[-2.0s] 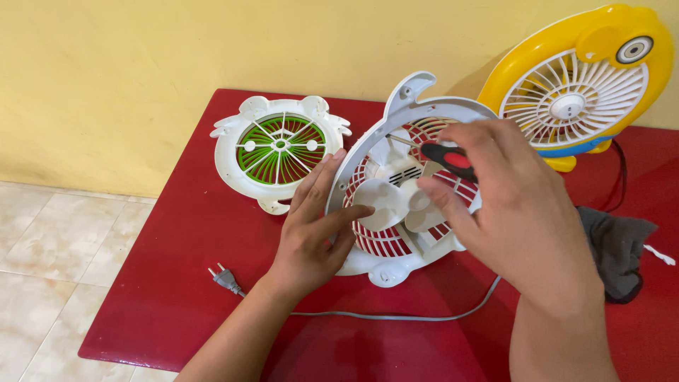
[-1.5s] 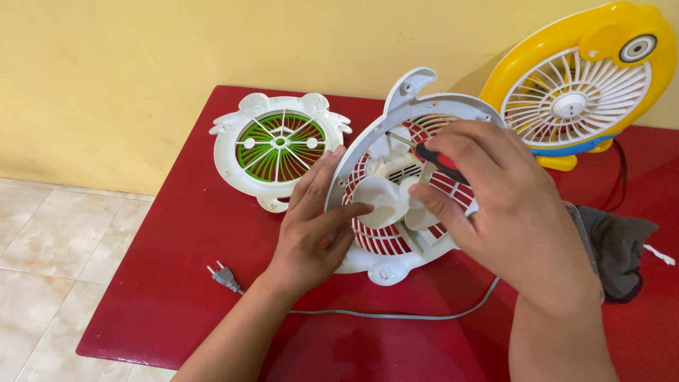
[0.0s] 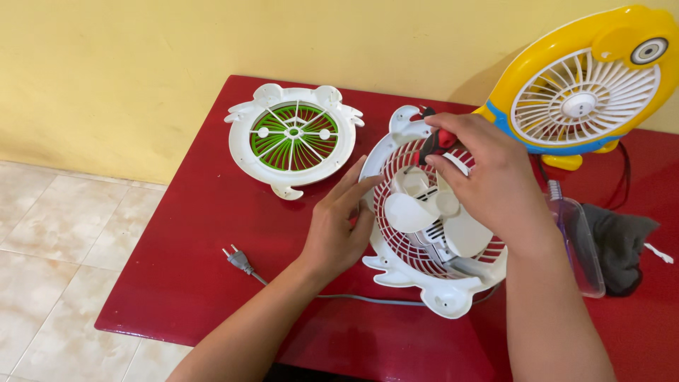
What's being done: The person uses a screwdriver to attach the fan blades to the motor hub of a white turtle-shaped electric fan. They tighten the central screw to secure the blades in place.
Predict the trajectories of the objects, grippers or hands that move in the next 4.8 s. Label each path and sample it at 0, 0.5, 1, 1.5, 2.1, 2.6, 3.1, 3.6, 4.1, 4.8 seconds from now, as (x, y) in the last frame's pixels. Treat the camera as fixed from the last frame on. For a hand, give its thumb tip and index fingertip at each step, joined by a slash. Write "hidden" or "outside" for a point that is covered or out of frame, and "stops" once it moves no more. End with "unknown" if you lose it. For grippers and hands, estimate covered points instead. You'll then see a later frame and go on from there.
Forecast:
white fan housing with blades: (440, 209) (437, 228) (429, 259) (427, 254) (427, 247) stops
red and black screwdriver: (433, 145) (437, 167) (432, 177) (431, 174) (436, 162) (438, 170) stops
left hand: (366, 211)/(377, 179) (357, 206)/(378, 172) (360, 206)/(390, 177) (395, 201)/(400, 205) (410, 191)/(418, 180) (412, 192)/(425, 164) (413, 182)/(432, 155) (414, 181)/(426, 160) (407, 185)/(424, 165) (402, 200)/(409, 198)
right hand: (426, 163)/(432, 121) (434, 171)/(435, 142) (428, 185)/(428, 157) (441, 181)/(439, 153) (448, 160)/(450, 137) (449, 159)/(459, 142) (456, 154)/(466, 134) (442, 163)/(457, 138) (446, 158)/(452, 134) (448, 156)/(451, 140)

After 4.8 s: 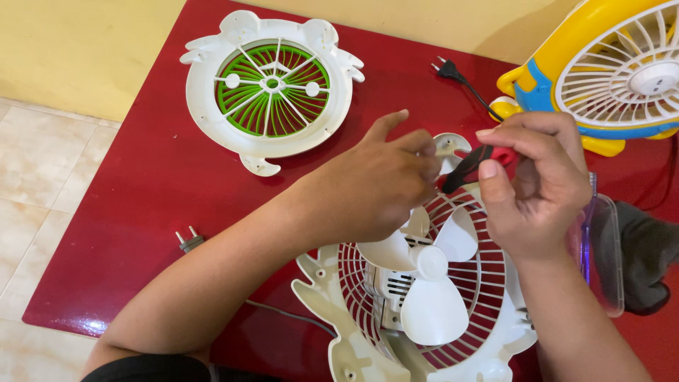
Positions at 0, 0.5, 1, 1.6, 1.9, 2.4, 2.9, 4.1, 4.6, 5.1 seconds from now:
left hand: (402, 205)/(412, 202) (386, 219)/(375, 225) stops
right hand: (479, 156)/(488, 131) (485, 159)/(499, 127) (477, 157)/(495, 125) (478, 154)/(488, 124) (483, 152)/(491, 120) (489, 154)/(498, 124) (469, 156)/(485, 119) (476, 161)/(482, 124) (488, 154)/(492, 112) (481, 152)/(481, 121)

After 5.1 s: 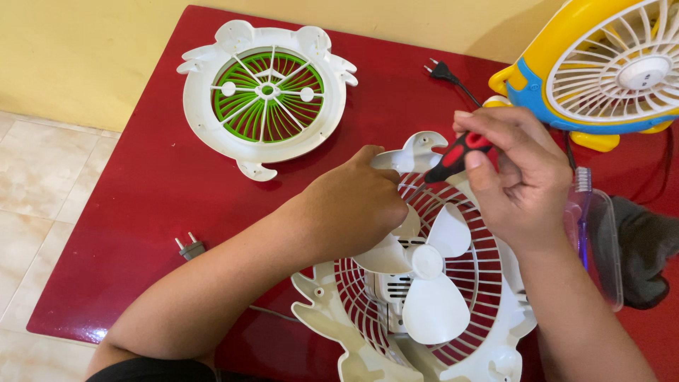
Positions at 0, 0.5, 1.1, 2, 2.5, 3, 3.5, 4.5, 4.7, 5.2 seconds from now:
red and black screwdriver: (448, 163) (448, 167) (459, 172) (450, 169) (447, 167) (450, 165) (446, 167) (446, 182) (445, 176) (436, 179)
right hand: (466, 150)/(466, 119) (476, 153)/(460, 124) (479, 144)/(474, 114) (469, 158)/(481, 126) (456, 157)/(461, 125) (467, 157)/(479, 123) (462, 156)/(462, 126) (435, 170)/(466, 140) (427, 175)/(461, 145) (430, 187)/(443, 144)

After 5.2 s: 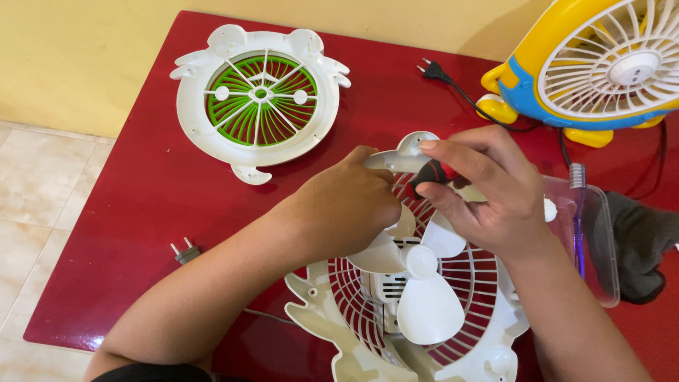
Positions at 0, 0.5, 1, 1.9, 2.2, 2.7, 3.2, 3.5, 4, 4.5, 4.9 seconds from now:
white fan housing with blades: (413, 274) (413, 274) (412, 274) (412, 274) (412, 274) (411, 274) (411, 274) (411, 272) (411, 271) (417, 271) (406, 289)
right hand: (421, 187)/(432, 144) (461, 177)/(441, 145) (454, 174)/(442, 132) (462, 178)/(449, 163) (454, 175)/(439, 153) (446, 174)/(443, 135) (455, 180)/(438, 152) (446, 166)/(469, 156) (440, 169)/(442, 147) (433, 190)/(429, 150) (426, 212)/(414, 176)

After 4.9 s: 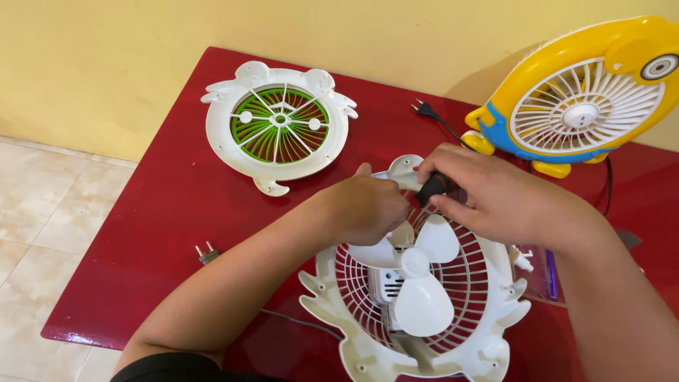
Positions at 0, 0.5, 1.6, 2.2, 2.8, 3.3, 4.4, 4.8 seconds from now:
white fan housing with blades: (412, 276) (418, 280) (388, 248) (414, 248) (422, 240) (421, 232) stops
red and black screwdriver: (431, 189) (434, 196) (360, 234) (412, 271) (446, 292) (447, 268) (471, 273) (463, 277)
left hand: (381, 223)/(377, 228) (405, 220)/(394, 221) (297, 202)/(289, 179) (386, 322)/(363, 291) outside (432, 237)/(449, 232) (441, 245)/(445, 242) (439, 244)/(439, 243)
right hand: (432, 207)/(423, 180) (425, 211)/(425, 180) (362, 251)/(356, 218) (395, 285)/(406, 247) (461, 297)/(446, 275) (410, 256)/(440, 253) (495, 278)/(460, 278) (489, 282)/(446, 277)

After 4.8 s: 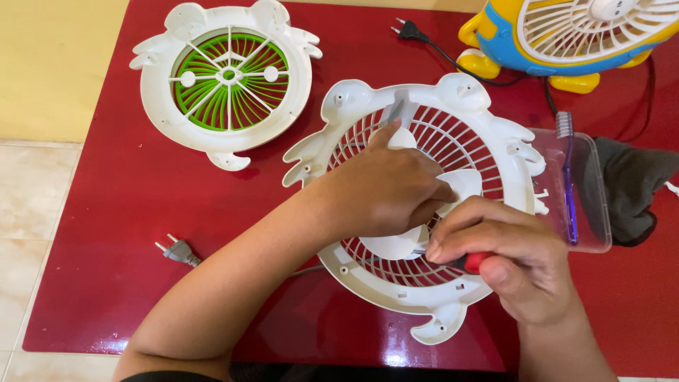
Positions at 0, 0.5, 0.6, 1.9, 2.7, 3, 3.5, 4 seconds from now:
red and black screwdriver: (465, 261) (456, 261) (460, 268) (458, 280) (455, 289) (446, 288) (459, 294) (456, 285)
right hand: (498, 272)/(445, 258) (432, 254)/(452, 257) (431, 280)/(441, 273) (481, 299)/(433, 292) (497, 303)/(431, 292) (443, 320)/(441, 273) (477, 318)/(436, 307) (474, 323)/(433, 282)

